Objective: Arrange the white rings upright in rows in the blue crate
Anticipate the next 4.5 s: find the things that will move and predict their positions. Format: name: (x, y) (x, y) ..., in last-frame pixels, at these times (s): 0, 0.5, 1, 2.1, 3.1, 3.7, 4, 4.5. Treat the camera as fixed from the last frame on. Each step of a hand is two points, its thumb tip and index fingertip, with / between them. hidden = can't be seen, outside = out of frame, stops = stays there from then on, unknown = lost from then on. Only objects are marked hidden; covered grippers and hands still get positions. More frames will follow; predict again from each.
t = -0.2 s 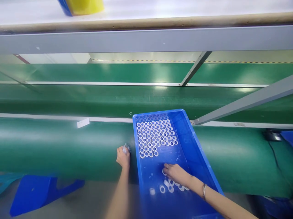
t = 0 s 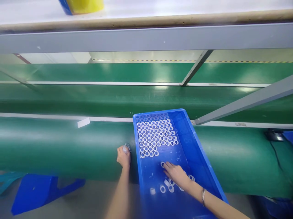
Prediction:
clear plastic bag: (126, 148) (126, 148) (125, 147) (123, 178) (124, 160) stops
white ring: (163, 164) (163, 165) (161, 152) (157, 146) stops
white ring: (167, 183) (162, 172) (162, 158) (158, 151) stops
white ring: hidden hidden hidden hidden (170, 150) (171, 151) (171, 151) (165, 145)
white ring: hidden hidden hidden hidden (172, 169) (171, 159) (171, 160) (167, 150)
left hand: (125, 146)/(123, 147) (126, 147)/(123, 147) (125, 147)/(123, 147) (120, 177)/(121, 177) (122, 159)/(121, 160) stops
right hand: (166, 170)/(164, 167) (165, 174)/(162, 172) (165, 157)/(161, 156) (162, 150)/(160, 146) (173, 153)/(170, 152) (174, 161)/(171, 160) (173, 158)/(172, 153) (168, 149)/(166, 146)

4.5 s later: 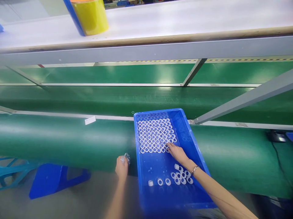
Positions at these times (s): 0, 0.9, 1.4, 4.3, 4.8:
white ring: (177, 167) (177, 167) (172, 164) (172, 145) (172, 145)
white ring: hidden (178, 163) hidden (174, 149) (174, 149)
white ring: hidden hidden hidden (181, 153) (178, 148)
right hand: (169, 148)/(167, 146) (177, 165)/(176, 165) (174, 165)/(177, 167) (180, 157)/(181, 155) (185, 161)/(181, 159)

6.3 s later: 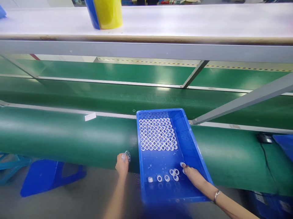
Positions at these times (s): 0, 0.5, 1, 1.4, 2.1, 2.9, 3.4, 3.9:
white ring: (178, 159) (175, 155) (145, 153) stops
white ring: (178, 166) (176, 161) (145, 158) stops
white ring: (150, 179) (150, 179) (150, 179) (150, 179) (158, 170) (148, 153) stops
white ring: (160, 178) (160, 178) (160, 178) (160, 178) (160, 178) (148, 159) stops
white ring: (167, 178) (167, 178) (167, 178) (167, 178) (167, 178) (167, 178) (162, 169) (157, 161)
white ring: (172, 172) (172, 172) hidden hidden hidden hidden hidden (155, 155)

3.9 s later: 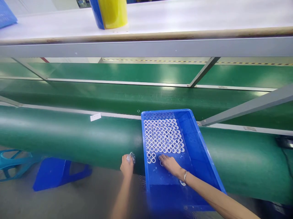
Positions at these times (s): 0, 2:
clear plastic bag: (131, 157) (171, 148)
left hand: (129, 156)/(129, 156) (134, 146)/(137, 149)
right hand: (164, 161)/(161, 160) (189, 153)/(186, 151)

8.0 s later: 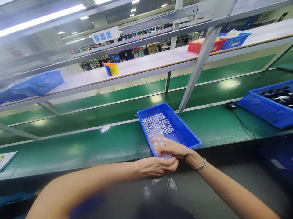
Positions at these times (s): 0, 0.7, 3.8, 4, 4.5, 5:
clear plastic bag: (159, 145) (167, 180) (189, 145) stops
left hand: (160, 169)/(165, 166) (168, 186)/(164, 194) unknown
right hand: (156, 152)/(153, 147) (169, 177)/(168, 184) unknown

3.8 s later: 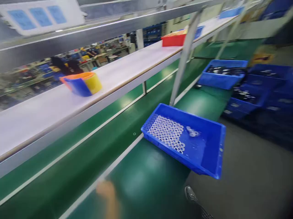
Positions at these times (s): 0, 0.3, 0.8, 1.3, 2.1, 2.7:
blue plastic crate: (184, 137) (184, 137) (184, 137) (184, 137) (190, 136) (191, 136)

